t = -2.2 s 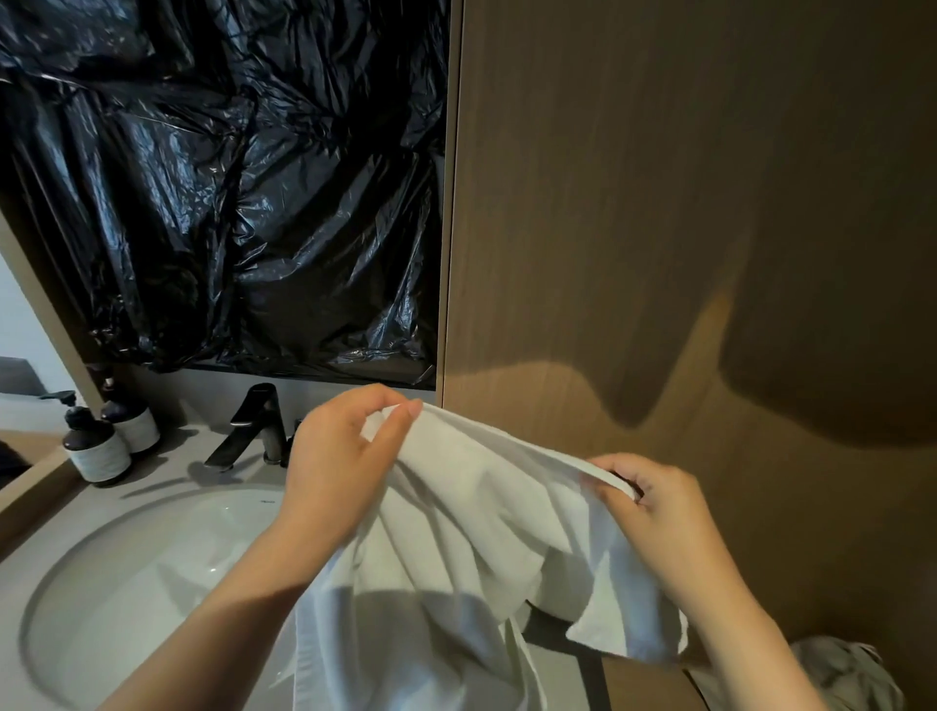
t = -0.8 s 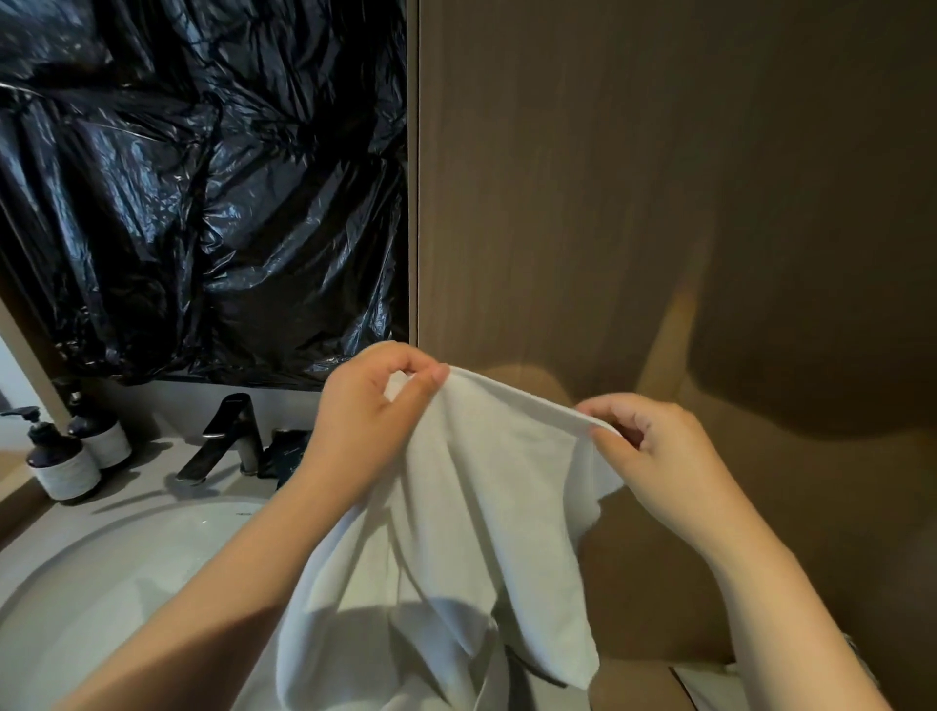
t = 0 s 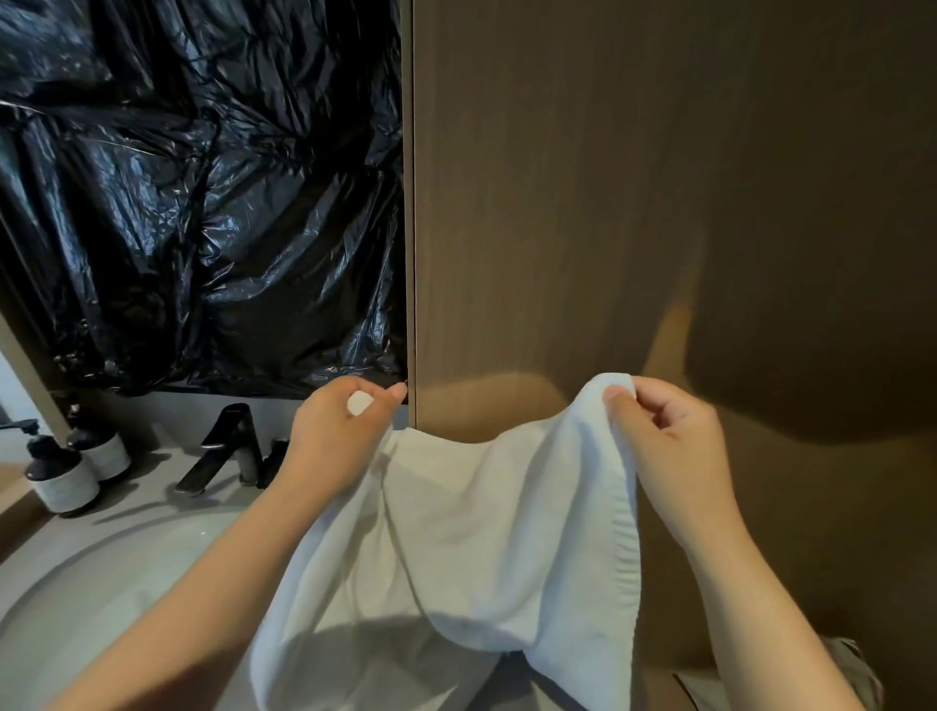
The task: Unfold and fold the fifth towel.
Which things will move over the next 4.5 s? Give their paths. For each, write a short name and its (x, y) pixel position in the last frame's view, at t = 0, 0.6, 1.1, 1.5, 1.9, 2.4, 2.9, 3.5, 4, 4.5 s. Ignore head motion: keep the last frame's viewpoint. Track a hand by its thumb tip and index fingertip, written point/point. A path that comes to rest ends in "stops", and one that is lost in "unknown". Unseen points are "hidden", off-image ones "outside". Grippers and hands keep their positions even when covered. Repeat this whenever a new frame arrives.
white towel: (468, 564) (455, 641) (462, 634) (463, 653) (460, 657) (458, 664) (449, 628) (426, 487) (431, 516) (430, 534)
left hand: (400, 379)/(392, 405) (432, 505)/(432, 496) (447, 507)/(451, 505) (454, 520)/(459, 522) (454, 530)/(459, 532) (472, 542)/(472, 538) (439, 472)/(453, 470) (424, 250)/(445, 259) (392, 301)/(415, 310) (367, 311)/(388, 313)
right hand: (610, 389)/(597, 416) (500, 516)/(497, 469) (524, 506)/(490, 487) (483, 529)/(478, 526) (489, 528)/(500, 531) (476, 530)/(495, 536) (484, 484)/(476, 487) (478, 332)/(469, 356) (500, 451)/(502, 469) (526, 532)/(520, 539)

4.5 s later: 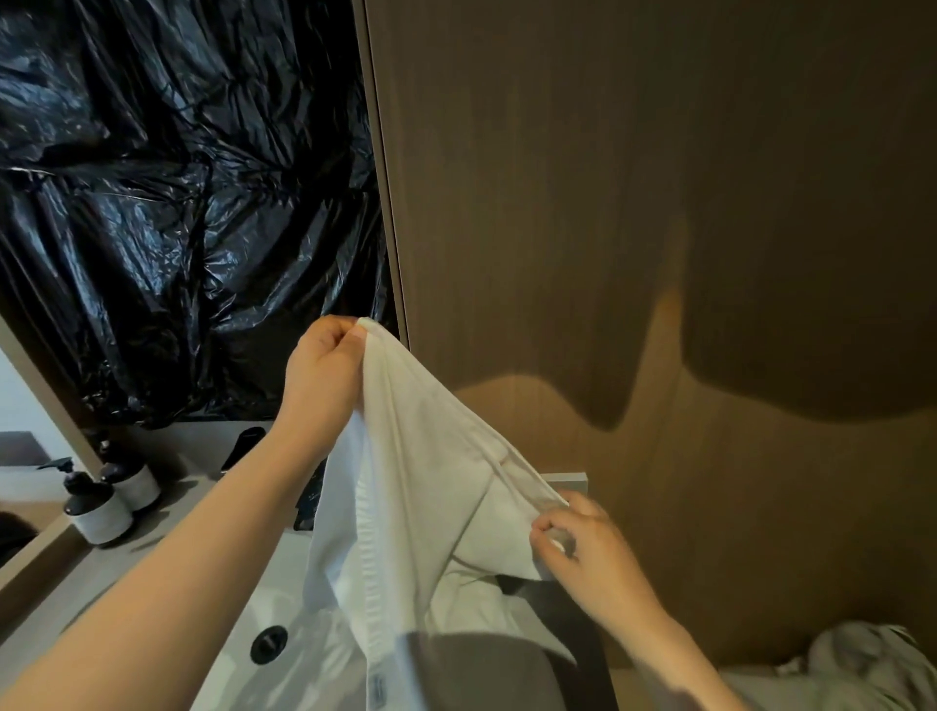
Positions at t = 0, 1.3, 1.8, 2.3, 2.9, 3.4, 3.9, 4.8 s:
white towel: (432, 542) (445, 526) (506, 410) (502, 463) (487, 532) (496, 605) (500, 622) (499, 579)
left hand: (354, 330)/(373, 330) (327, 326)/(336, 320) (282, 233)/(290, 229) (353, 273)/(367, 274) (465, 385)/(474, 380) (491, 487)/(491, 481) (490, 558)/(475, 529) (459, 584)/(437, 620)
right hand: (532, 534)/(526, 541) (611, 480)/(612, 487) (707, 192)/(695, 202) (678, 302)/(682, 294) (546, 422)/(541, 403) (517, 488)/(505, 502) (508, 506)/(508, 532) (547, 409)/(544, 434)

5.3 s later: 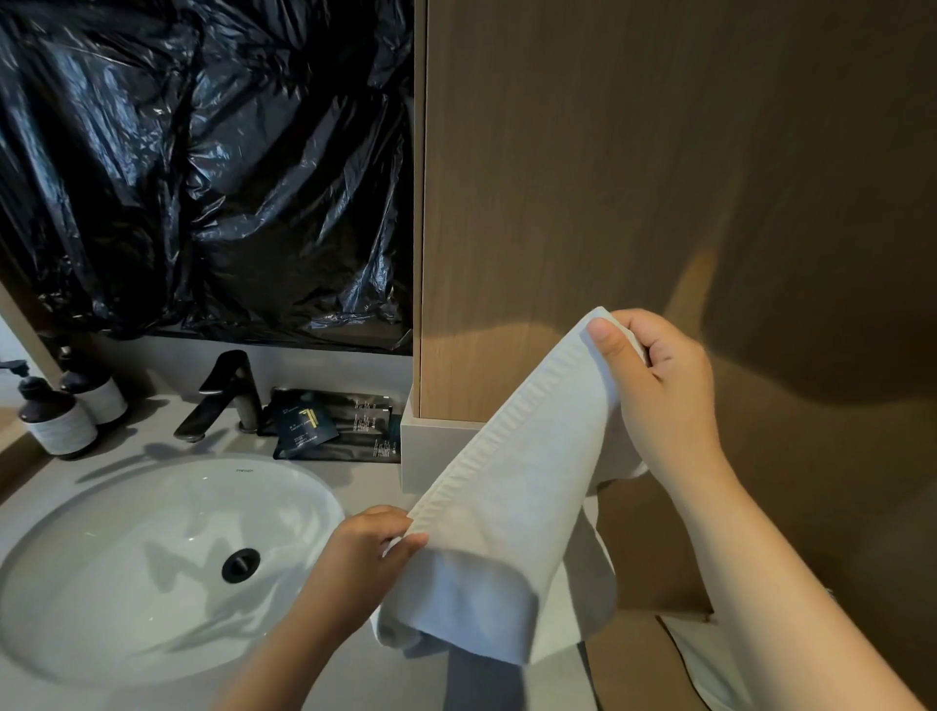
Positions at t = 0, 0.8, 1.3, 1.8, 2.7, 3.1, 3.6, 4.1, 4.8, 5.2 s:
white towel: (512, 513) (516, 452) (503, 530) (518, 545) (504, 527) (490, 526) (482, 532) (496, 505) (506, 504) (518, 528)
left hand: (420, 534)/(404, 557) (353, 322)/(356, 339) (413, 458)/(410, 467) (393, 563)/(381, 559) (354, 477)/(352, 475) (343, 458)/(328, 466) (333, 446)/(318, 461) (311, 385)/(306, 405) (478, 292)/(483, 297) (490, 375)/(486, 363)
right hand: (592, 316)/(585, 340) (725, 270)/(701, 326) (700, 350)/(681, 379) (692, 360)/(673, 380) (707, 371)/(694, 382) (704, 377)/(696, 390) (707, 395)/(694, 414) (724, 394)/(713, 410) (672, 429)/(662, 446) (593, 409)/(584, 387)

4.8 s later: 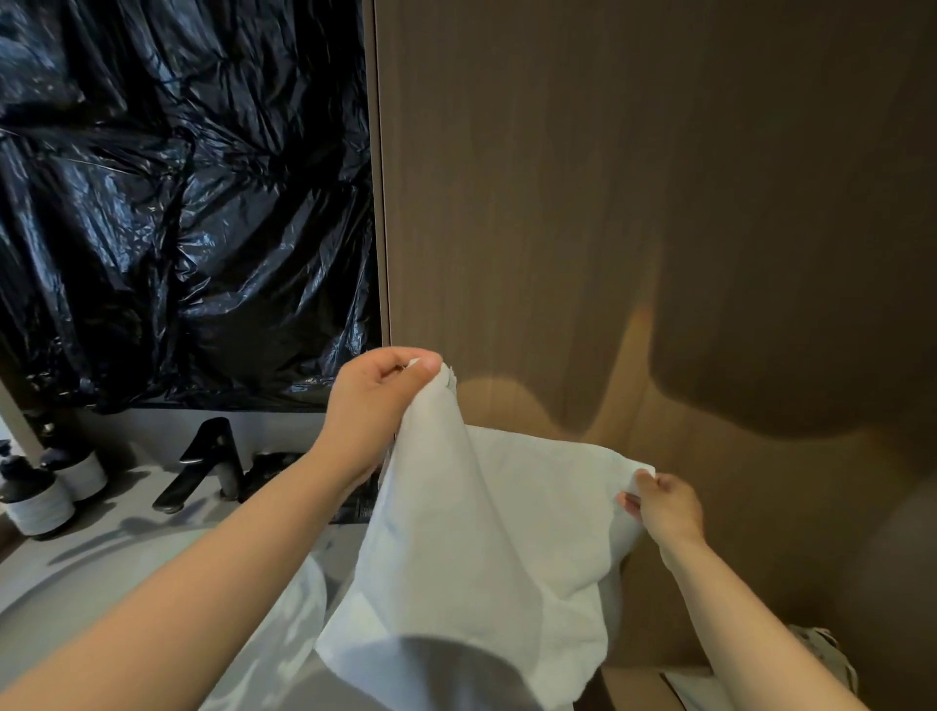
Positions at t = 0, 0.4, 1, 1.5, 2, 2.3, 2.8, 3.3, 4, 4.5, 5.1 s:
white towel: (476, 557) (482, 580) (474, 621) (473, 637) (471, 639) (491, 606) (510, 492) (531, 509) (529, 435) (470, 430) (476, 445)
left hand: (434, 357)/(439, 361) (450, 431)/(447, 420) (459, 518)/(447, 495) (473, 537)/(452, 526) (465, 570)/(446, 562) (461, 574)/(436, 592) (419, 419)/(381, 461) (392, 482)/(370, 511) (336, 292)/(318, 281) (288, 245)/(286, 252) (270, 235)/(270, 247)
right hand: (637, 472)/(628, 490) (550, 458)/(542, 437) (497, 477)/(486, 492) (487, 481)/(481, 495) (502, 466)/(495, 481) (536, 411)/(525, 424) (630, 264)/(615, 286) (635, 274)/(625, 291) (744, 207)/(729, 214) (713, 246)/(705, 245) (737, 264)/(721, 270)

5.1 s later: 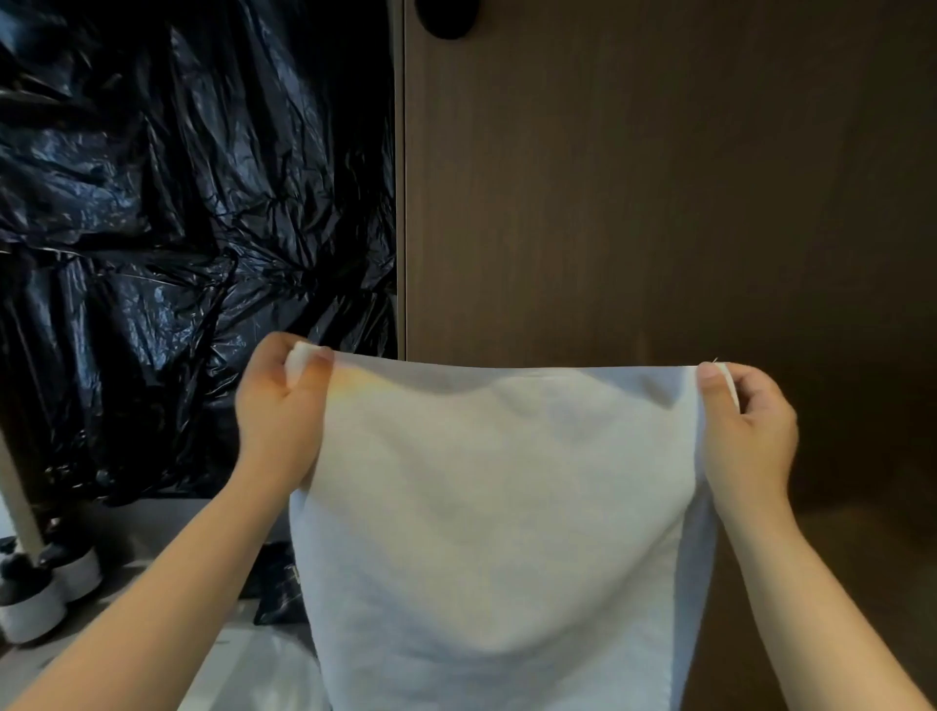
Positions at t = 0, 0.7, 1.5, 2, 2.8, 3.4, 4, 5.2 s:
white towel: (498, 535) (497, 586) (495, 677) (463, 691) (443, 678) (437, 667) (426, 649) (429, 549)
left hand: (318, 349)/(318, 359) (401, 425)/(400, 444) (474, 512)/(474, 517) (429, 540)/(443, 546) (434, 507)/(449, 518) (446, 530)/(460, 503) (407, 514)/(418, 487) (356, 414)/(358, 382)
right hand: (711, 368)/(698, 372) (619, 432)/(619, 445) (522, 500)/(508, 485) (496, 542)/(469, 507) (461, 509)/(491, 539) (458, 504)/(486, 534) (492, 517)/(491, 526) (521, 437)/(511, 411)

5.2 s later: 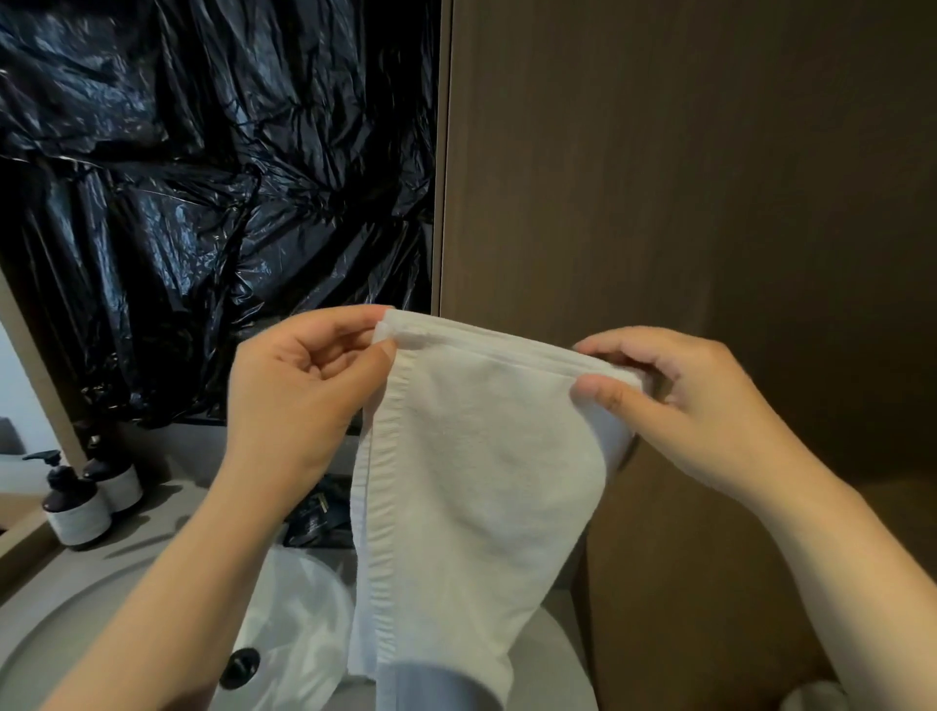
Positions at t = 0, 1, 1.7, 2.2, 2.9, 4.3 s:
white towel: (468, 491) (510, 537) outside outside outside outside
left hand: (392, 343)/(395, 306) (427, 512)/(432, 518) (497, 701)/outside outside outside outside
right hand: (577, 378)/(565, 349) (541, 343)/(550, 370) (655, 683)/outside (630, 705)/(640, 685) outside outside/(387, 697)

